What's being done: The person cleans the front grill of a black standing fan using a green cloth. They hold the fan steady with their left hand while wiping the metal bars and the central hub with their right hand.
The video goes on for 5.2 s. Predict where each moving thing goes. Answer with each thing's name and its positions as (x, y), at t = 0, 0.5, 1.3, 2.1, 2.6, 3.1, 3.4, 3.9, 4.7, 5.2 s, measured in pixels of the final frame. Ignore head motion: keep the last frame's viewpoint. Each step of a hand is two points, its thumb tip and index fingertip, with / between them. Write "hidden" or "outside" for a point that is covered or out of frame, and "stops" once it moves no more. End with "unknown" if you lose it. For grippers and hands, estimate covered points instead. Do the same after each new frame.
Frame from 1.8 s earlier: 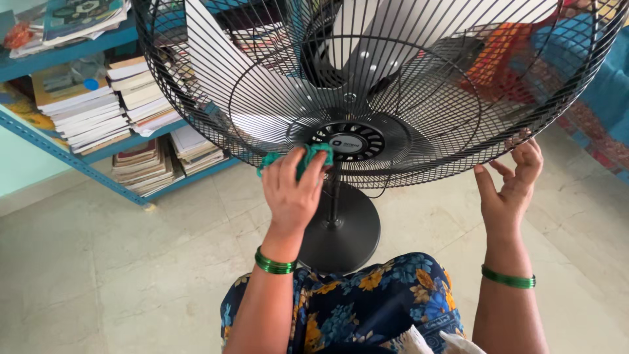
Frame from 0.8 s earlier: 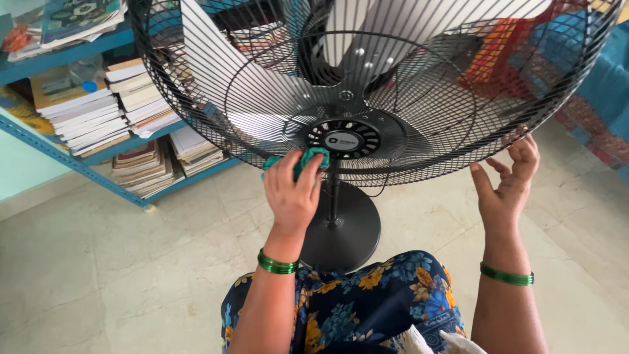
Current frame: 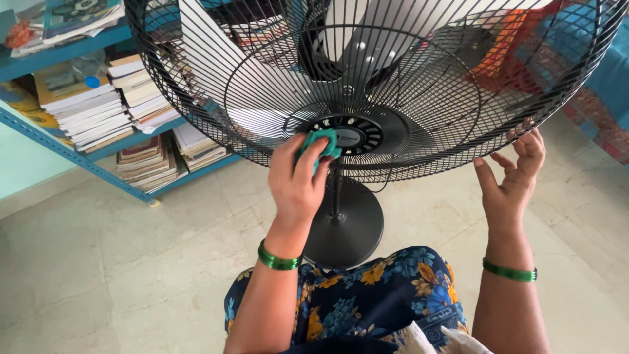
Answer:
green cloth: (321, 146) (309, 168) (331, 165) (347, 150) (348, 171) (378, 171) (384, 139) (369, 170) (394, 147) (387, 161)
left hand: (325, 157)/(318, 144) (323, 175)/(325, 164) (339, 175)/(346, 163) (360, 160)/(363, 149) (368, 186)/(377, 176) (377, 176)/(384, 163) (391, 151)/(393, 138) (392, 188)/(403, 179) (398, 153)/(403, 142) (405, 172)/(417, 160)

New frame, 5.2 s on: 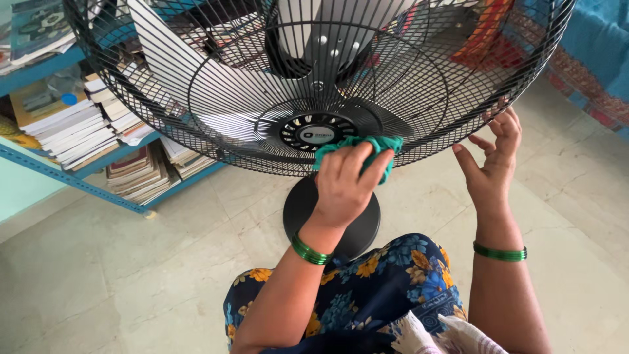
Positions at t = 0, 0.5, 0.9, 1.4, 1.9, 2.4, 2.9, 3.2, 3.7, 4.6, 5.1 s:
green cloth: (361, 152) (370, 154) (393, 155) (358, 150) (359, 151) (373, 156) (360, 175) (402, 148) (443, 114) (361, 153) (461, 122)
left hand: (381, 163)/(390, 150) (392, 168)/(405, 152) (425, 171)/(438, 157) (389, 168)/(402, 150) (365, 167)/(370, 142) (375, 165)/(369, 143) (370, 176)/(350, 155) (278, 155)/(227, 129) (174, 103)/(90, 85) (190, 136)/(115, 113) (186, 140)/(112, 119)
right hand: (455, 148)/(498, 117) (455, 147)/(498, 115) (455, 149)/(499, 115) (454, 149)/(497, 117) (455, 148)/(498, 115) (456, 153)/(497, 111) (356, 203)/(378, 159) (405, 166)/(424, 137) (427, 135)/(469, 91) (360, 164)/(360, 144) (457, 130)/(478, 112)

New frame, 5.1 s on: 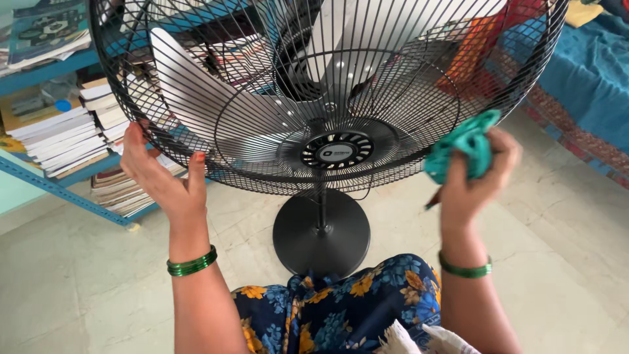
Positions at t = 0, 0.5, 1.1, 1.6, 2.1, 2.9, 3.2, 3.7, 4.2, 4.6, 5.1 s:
green cloth: (462, 148) (375, 174) (459, 129) (396, 157) (455, 120) (437, 125) (429, 96) (385, 134) (411, 77) (365, 122) (485, 98)
left hand: (205, 154)/(135, 130) (208, 154)/(139, 129) (203, 152)/(140, 132) (200, 152)/(135, 131) (200, 152)/(138, 135) (204, 151)/(145, 129) (206, 150)/(148, 128) (201, 151)/(142, 128) stops
right hand: (458, 155)/(478, 139) (375, 181)/(382, 161) (453, 142)/(470, 121) (388, 161)/(391, 147) (450, 135)/(460, 111) (429, 142)/(438, 117) (418, 117)/(426, 83) (381, 144)/(378, 120) (404, 93)/(406, 60) (365, 135)/(355, 109) (476, 120)/(485, 90)

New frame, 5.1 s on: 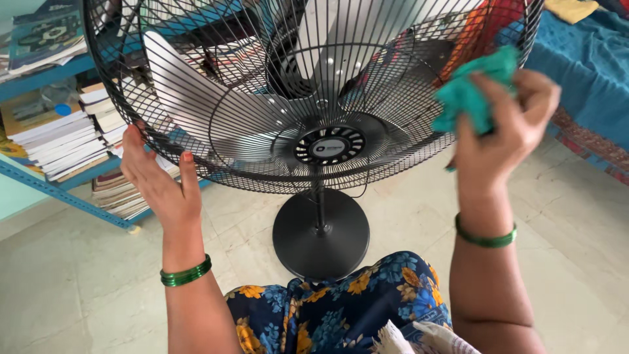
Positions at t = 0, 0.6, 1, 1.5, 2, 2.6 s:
green cloth: (476, 91) (509, 106) (411, 146) (512, 85) (496, 90) (427, 128)
left hand: (191, 150)/(133, 133) (201, 152)/(126, 121) stops
right hand: (468, 114)/(475, 84) (494, 114)/(514, 86) (399, 152)/(405, 139) (499, 107)/(522, 68) (485, 114)/(490, 90) (416, 141)/(424, 122)

